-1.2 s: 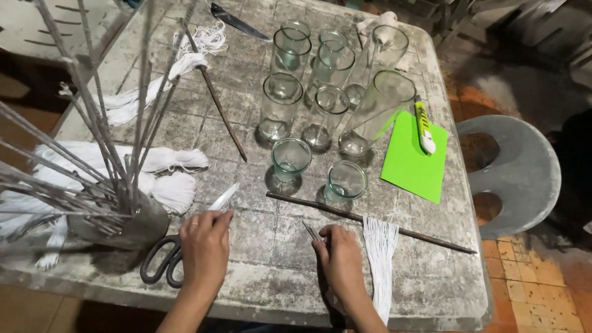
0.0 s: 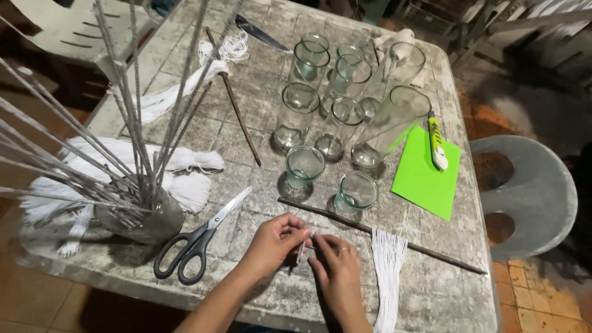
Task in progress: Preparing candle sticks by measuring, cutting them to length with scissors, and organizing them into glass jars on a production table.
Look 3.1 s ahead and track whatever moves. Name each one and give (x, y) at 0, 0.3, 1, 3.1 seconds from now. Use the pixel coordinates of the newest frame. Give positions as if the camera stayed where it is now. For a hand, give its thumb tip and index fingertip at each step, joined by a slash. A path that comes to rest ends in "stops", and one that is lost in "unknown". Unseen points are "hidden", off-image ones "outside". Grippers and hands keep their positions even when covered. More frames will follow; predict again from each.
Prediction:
dark jar of long candle sticks: (143, 215) (143, 215) (133, 212) outside
small bunch of wick offcuts: (302, 248) (305, 215) hidden hidden
left hand: (310, 232)/(307, 233) (310, 222)/(310, 224) (166, 316)/(167, 313) (276, 204)/(257, 205)
right hand: (310, 259)/(316, 235) (307, 260)/(314, 236) (114, 244)/(148, 179) outside

